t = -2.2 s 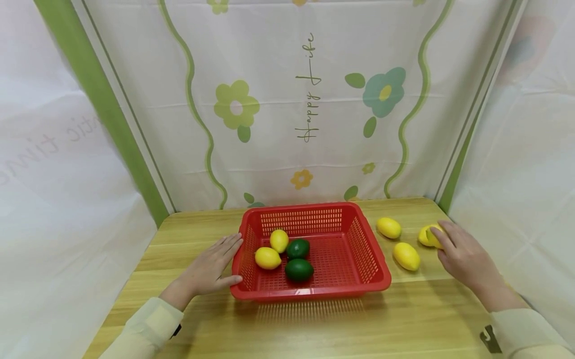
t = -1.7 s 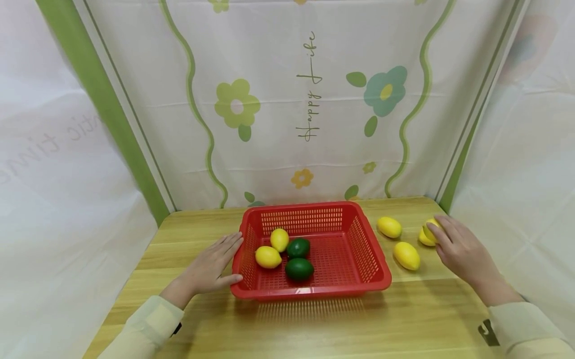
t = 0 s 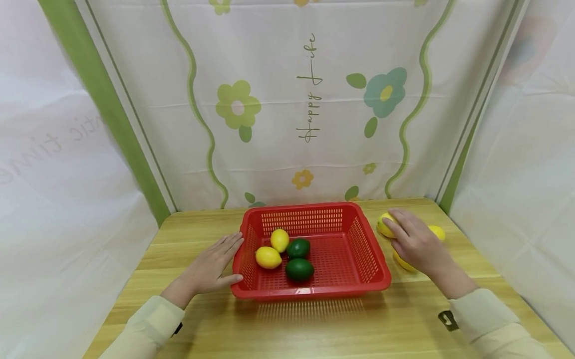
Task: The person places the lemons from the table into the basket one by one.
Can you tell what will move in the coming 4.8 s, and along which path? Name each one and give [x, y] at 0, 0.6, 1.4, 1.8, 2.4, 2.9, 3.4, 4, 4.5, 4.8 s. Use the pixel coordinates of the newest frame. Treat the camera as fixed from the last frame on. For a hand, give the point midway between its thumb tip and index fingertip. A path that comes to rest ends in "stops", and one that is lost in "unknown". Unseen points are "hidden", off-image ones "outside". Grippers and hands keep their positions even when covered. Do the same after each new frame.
yellow lemon: [388, 224] [368, 226] [344, 230] [334, 233] [328, 240] [325, 246] [323, 248] [317, 238] stops
right hand: [390, 229] [368, 230] [343, 233] [333, 237] [326, 244] [323, 250] [321, 252] [328, 248] [344, 241] [356, 234]

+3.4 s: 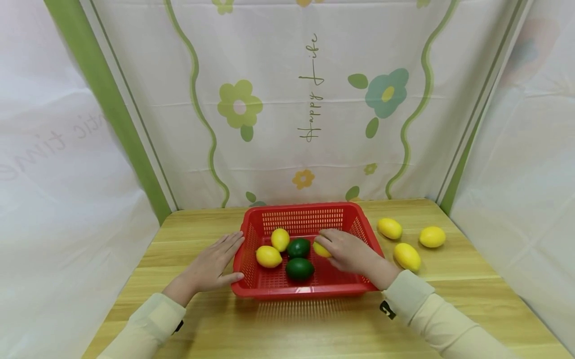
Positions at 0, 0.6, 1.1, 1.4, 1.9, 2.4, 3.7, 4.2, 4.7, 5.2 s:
yellow lemon: [323, 247] [318, 238] [321, 234] stops
right hand: [322, 252] [329, 248] [345, 241] [356, 234] [377, 230] [397, 234] [405, 248] [404, 257] stops

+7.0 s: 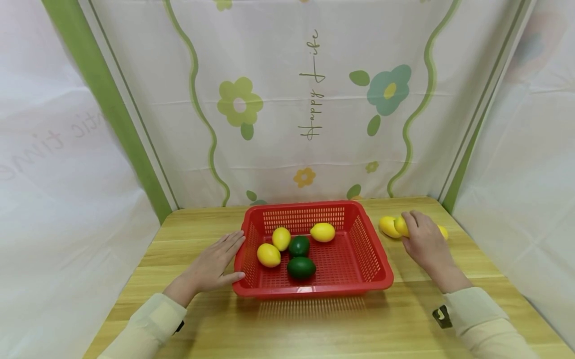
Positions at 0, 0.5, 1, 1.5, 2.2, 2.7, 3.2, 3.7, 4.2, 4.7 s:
yellow lemon: [405, 226] [405, 223] [403, 222] [399, 219] [382, 219] [370, 221] [355, 226] [339, 229] [330, 237] [328, 244]
right hand: [409, 226] [410, 225] [409, 223] [404, 222] [385, 220] [372, 222] [357, 227] [340, 231] [329, 239] [325, 248]

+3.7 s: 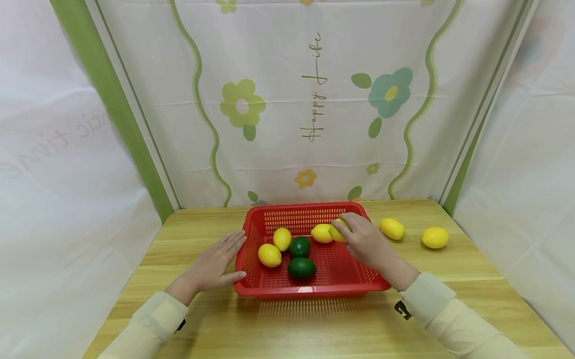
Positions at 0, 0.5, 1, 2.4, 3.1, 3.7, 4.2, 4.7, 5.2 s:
yellow lemon: [340, 230] [331, 238] [329, 245] [323, 250] stops
right hand: [341, 232] [330, 240] [326, 249] [328, 253] [333, 250] [350, 235] [366, 222] [383, 217] [387, 217]

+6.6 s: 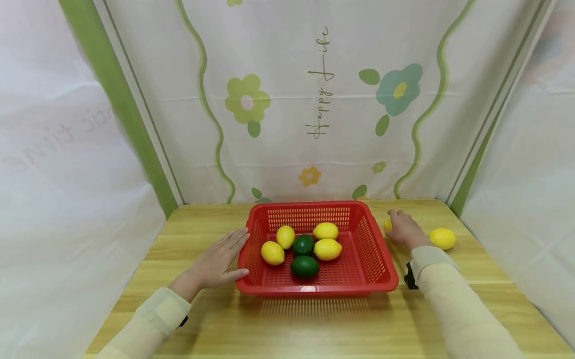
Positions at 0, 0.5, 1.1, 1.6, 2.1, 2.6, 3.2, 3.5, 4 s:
yellow lemon: [394, 226] [395, 227] [394, 226] [394, 219] [394, 211] [391, 205] [393, 203] [391, 202] [383, 202]
right hand: [391, 222] [393, 225] [393, 226] [394, 219] [395, 211] [392, 204] [393, 204] [391, 203] [384, 203]

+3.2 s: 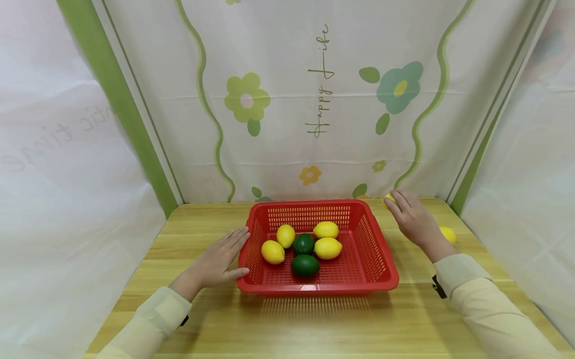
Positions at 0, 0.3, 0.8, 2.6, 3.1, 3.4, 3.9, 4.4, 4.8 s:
yellow lemon: [394, 201] [391, 200] [383, 201] [344, 223] [339, 238] [334, 245] [332, 252] [329, 256] [335, 267]
right hand: [393, 202] [391, 202] [384, 201] [345, 229] [335, 242] [331, 248] [332, 254] stops

